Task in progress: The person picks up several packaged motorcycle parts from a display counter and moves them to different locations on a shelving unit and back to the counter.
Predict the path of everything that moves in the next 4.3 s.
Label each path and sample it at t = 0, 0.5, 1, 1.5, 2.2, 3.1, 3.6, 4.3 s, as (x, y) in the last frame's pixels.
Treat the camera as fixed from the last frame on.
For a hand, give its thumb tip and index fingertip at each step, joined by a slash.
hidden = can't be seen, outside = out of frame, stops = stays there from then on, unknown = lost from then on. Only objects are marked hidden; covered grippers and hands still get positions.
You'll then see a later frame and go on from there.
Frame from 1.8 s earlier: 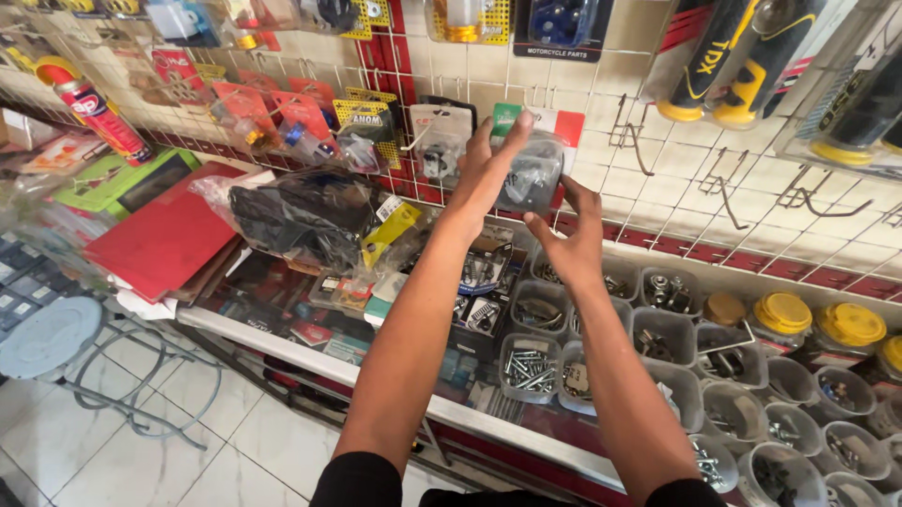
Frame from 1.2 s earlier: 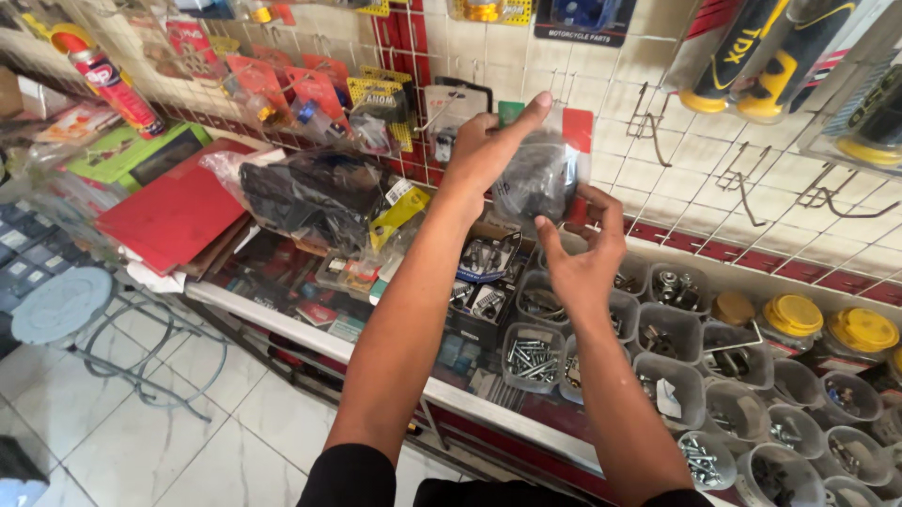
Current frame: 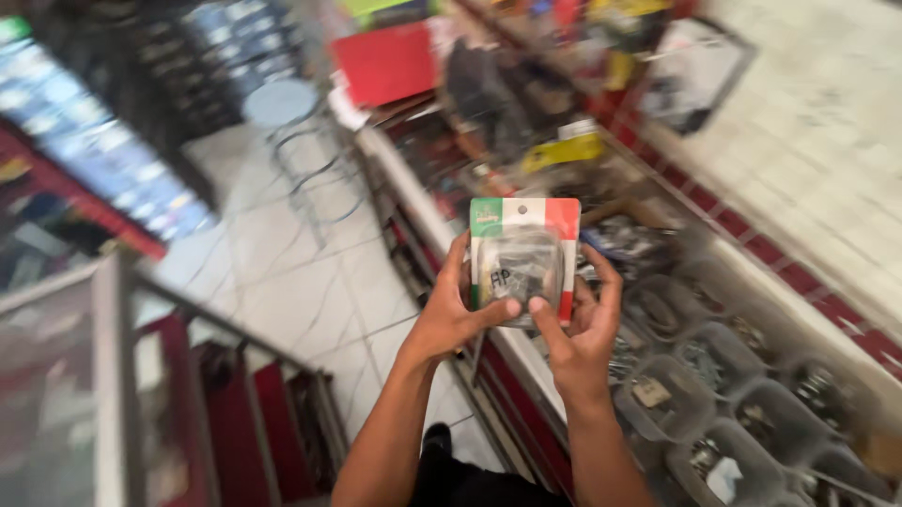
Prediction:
green, white and red blister pack marked HP: (523, 261) (362, 352) outside outside outside outside outside outside
left hand: (517, 301)/(486, 227) (387, 383)/(331, 332) outside outside outside outside outside outside
right hand: (535, 300)/(584, 248) (400, 368)/(402, 313) outside/(225, 480) outside outside outside outside outside

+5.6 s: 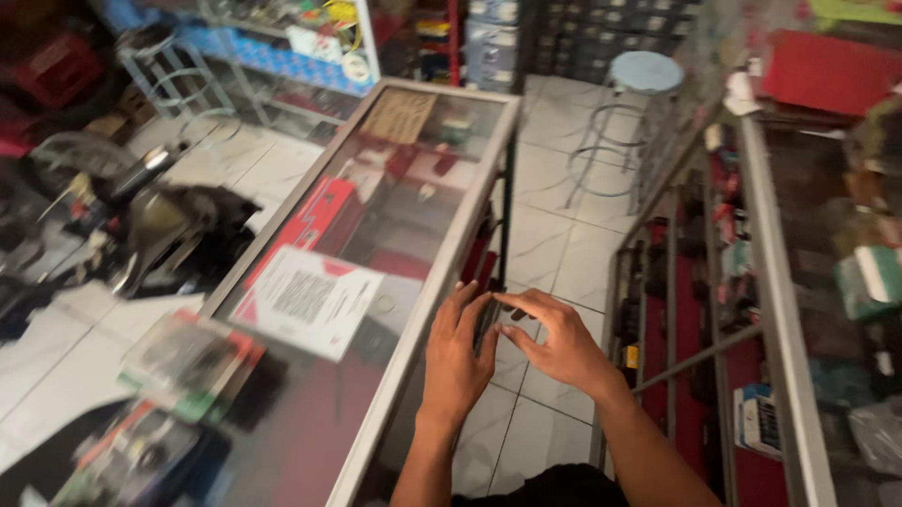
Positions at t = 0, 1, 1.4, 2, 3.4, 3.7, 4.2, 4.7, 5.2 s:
left hand: (494, 330)/(486, 295) (752, 337)/(767, 291) (860, 383)/(895, 341) outside outside outside outside outside outside
right hand: (502, 330)/(493, 295) (776, 317)/(793, 282) (888, 356)/outside outside outside outside outside outside outside

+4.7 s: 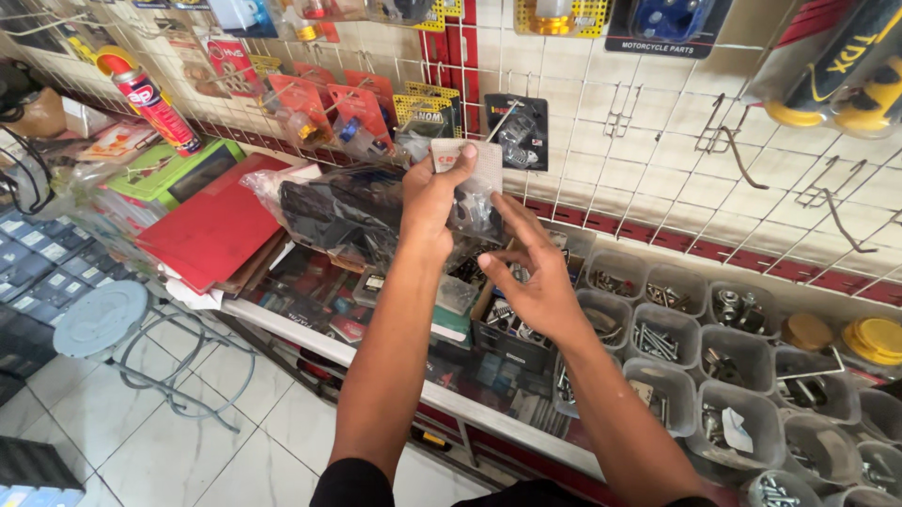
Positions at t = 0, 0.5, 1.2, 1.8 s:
small white-carded pack with metal part: (471, 186) (474, 244) (440, 345) (385, 480)
left hand: (471, 149)/(473, 149) (460, 219)/(465, 207) (411, 352)/(416, 340) outside
right hand: (483, 260)/(494, 193) (494, 300)/(504, 244) (452, 387)/(457, 319) outside/(390, 442)

